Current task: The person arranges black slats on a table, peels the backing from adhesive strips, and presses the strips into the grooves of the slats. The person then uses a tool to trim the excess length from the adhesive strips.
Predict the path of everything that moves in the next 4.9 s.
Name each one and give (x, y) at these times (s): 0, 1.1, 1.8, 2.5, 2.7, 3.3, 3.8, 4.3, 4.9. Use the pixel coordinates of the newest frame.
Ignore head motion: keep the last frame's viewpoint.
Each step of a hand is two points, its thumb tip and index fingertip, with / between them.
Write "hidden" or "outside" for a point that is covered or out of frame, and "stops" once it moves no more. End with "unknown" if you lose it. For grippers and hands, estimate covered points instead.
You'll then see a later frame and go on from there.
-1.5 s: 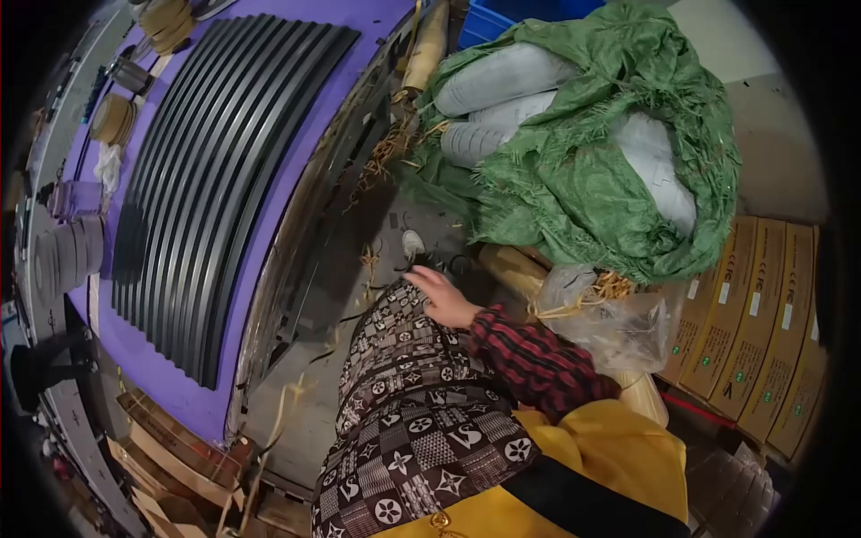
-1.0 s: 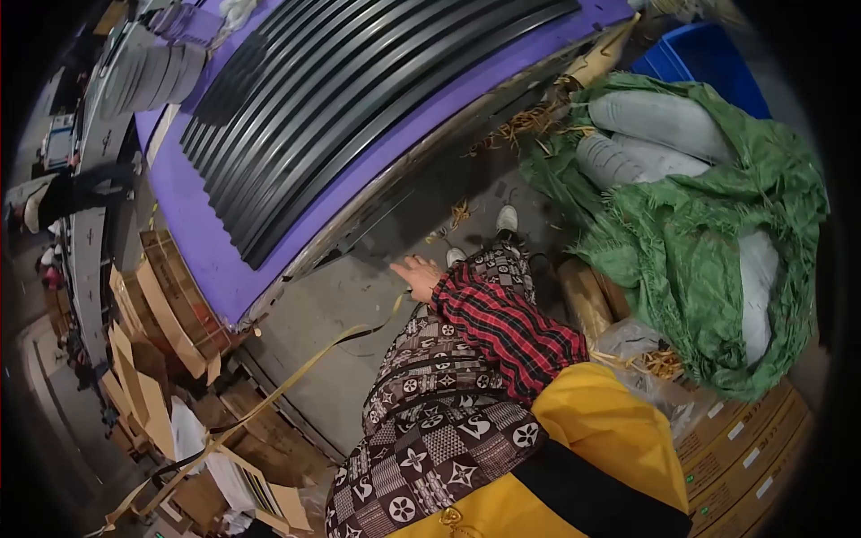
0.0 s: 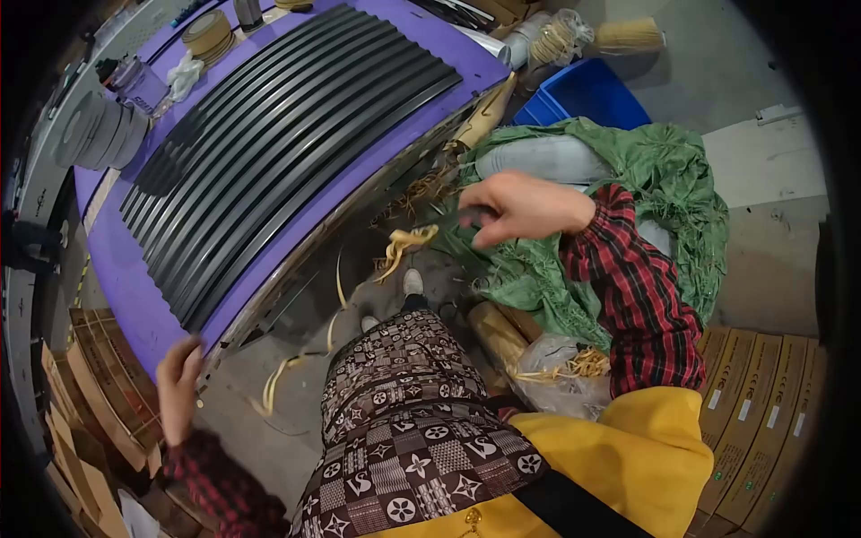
black adhesive strip with tan backing: (377, 276) (375, 283) (335, 250) (337, 211) (347, 176) (433, 135) (165, 276) (171, 307) (185, 291)
left hand: (198, 361)/(198, 350) (271, 336)/(275, 347) (336, 241)/(335, 237) (332, 213)/(337, 231) (326, 229)/(333, 240) (321, 284)/(316, 281) (170, 317)/(170, 318) stops
right hand: (482, 238)/(479, 217) (526, 222)/(523, 221) (402, 212)/(366, 184) (362, 197)/(346, 193) (420, 83)/(413, 83) unknown

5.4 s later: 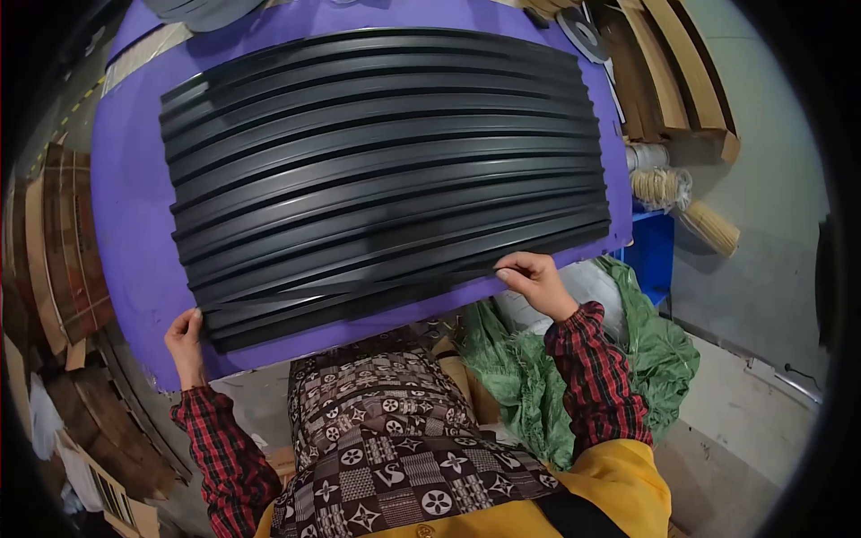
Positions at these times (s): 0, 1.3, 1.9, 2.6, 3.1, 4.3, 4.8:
black adhesive strip with tan backing: (370, 285) (423, 243) (466, 266) (586, 242) (585, 239) (564, 245) (546, 228)
left hand: (196, 312)/(195, 309) (193, 313)/(194, 311) (453, 275)/(458, 284) (581, 295)/(576, 259) (651, 274)/(654, 250) (372, 258)/(366, 253) (364, 257)/(357, 258)
right hand: (500, 274)/(496, 270) (515, 239)/(516, 222) (435, 376)/(444, 362) (710, 260)/(708, 260) (678, 250)/(683, 231) (697, 248)/(700, 238) (619, 211)/(619, 213)

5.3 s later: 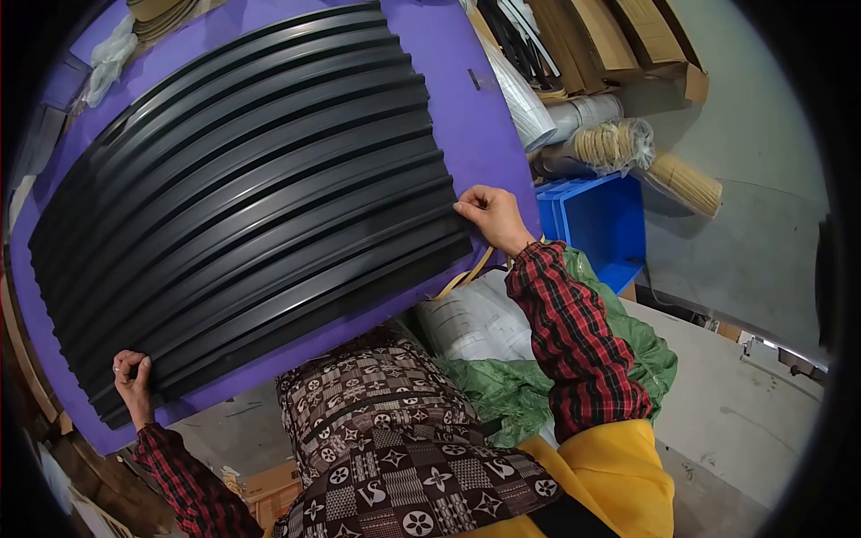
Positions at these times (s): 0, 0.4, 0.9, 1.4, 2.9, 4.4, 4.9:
black adhesive strip with tan backing: hidden hidden hidden hidden (156, 484) outside (419, 473)
left hand: (146, 360)/(142, 363) (146, 360)/(141, 363) (368, 235)/(368, 226) (458, 206)/(455, 201) outside outside/(424, 537) (266, 435)/(266, 429)
right hand: (458, 205)/(464, 204) (456, 205)/(463, 203) (466, 206)/(468, 200) (471, 207)/(470, 198) (280, 445)/(271, 421) outside (693, 441)/(686, 441)

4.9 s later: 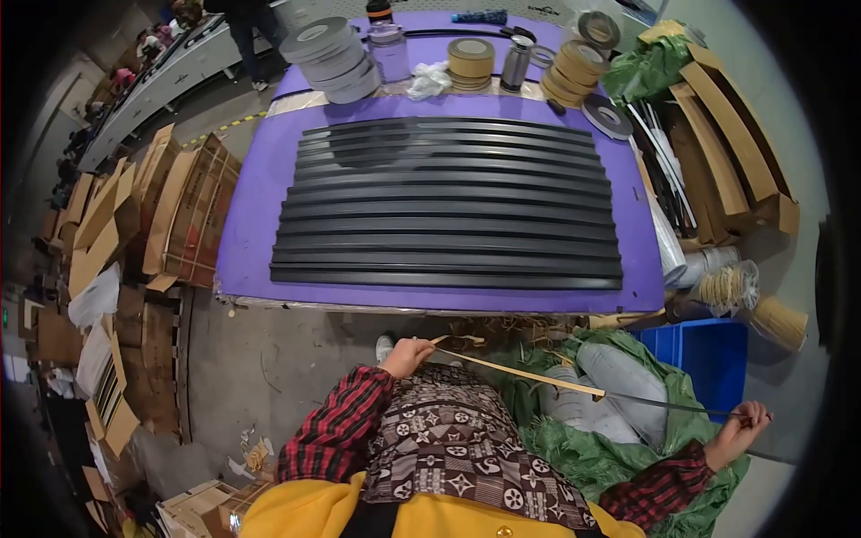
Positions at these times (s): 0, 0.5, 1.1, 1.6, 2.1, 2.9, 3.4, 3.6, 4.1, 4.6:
black adhesive strip with tan backing: (565, 386) (532, 314) (277, 227) (278, 232) (286, 228) (367, 241) (391, 227) (364, 224) (410, 237) (418, 239)
left hand: (432, 350)/(431, 349) (370, 306)/(372, 308) (275, 236)/(276, 235) stops

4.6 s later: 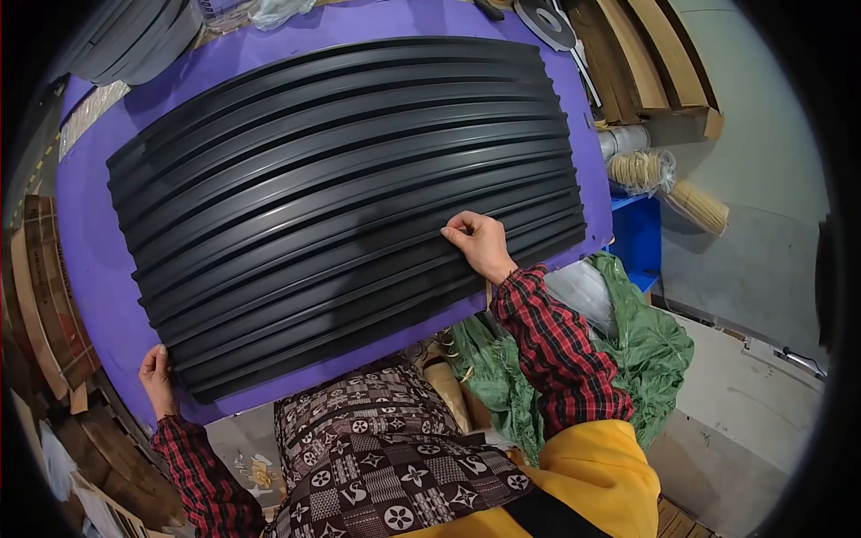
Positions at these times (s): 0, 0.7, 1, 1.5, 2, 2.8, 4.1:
black adhesive strip with tan backing: (357, 273) (362, 269) (370, 271) (374, 274) (409, 290) (524, 236) (513, 227)
left hand: (160, 347)/(164, 346) (160, 347)/(164, 346) (160, 346)/(165, 347) (161, 345)/(165, 347) (391, 331)/(388, 321) (545, 273)/(523, 244) (495, 236)/(496, 227)
right hand: (445, 231)/(451, 229) (452, 233)/(462, 215) (499, 240)/(494, 228) (530, 242)/(530, 238) (466, 520)/(450, 508) (652, 230)/(651, 228) (597, 206)/(594, 206)

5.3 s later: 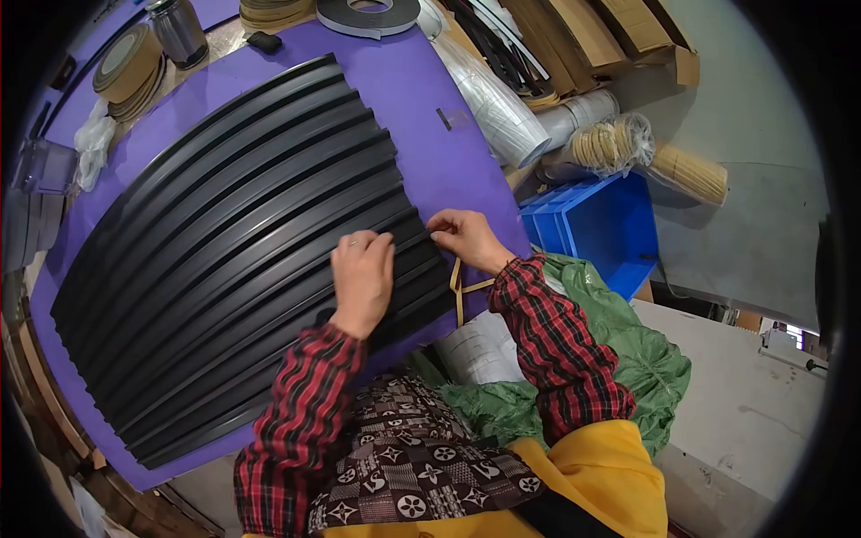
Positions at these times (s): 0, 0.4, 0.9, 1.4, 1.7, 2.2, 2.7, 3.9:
black adhesive strip with tan backing: (296, 299) (318, 298) hidden hidden hidden hidden hidden hidden
black adhesive strip with tan backing: hidden hidden hidden (271, 445) (278, 507) outside (349, 536) (319, 513)
left hand: (390, 249)/(389, 240) (423, 235)/(420, 231) (475, 350)/(480, 336) outside outside outside outside outside/(217, 533)
right hand: (433, 235)/(433, 228) (431, 235)/(433, 228) (472, 367)/(481, 340) (371, 442)/(359, 437) (424, 438)/(420, 442) outside (525, 492)/(531, 478) (480, 469)/(486, 463)

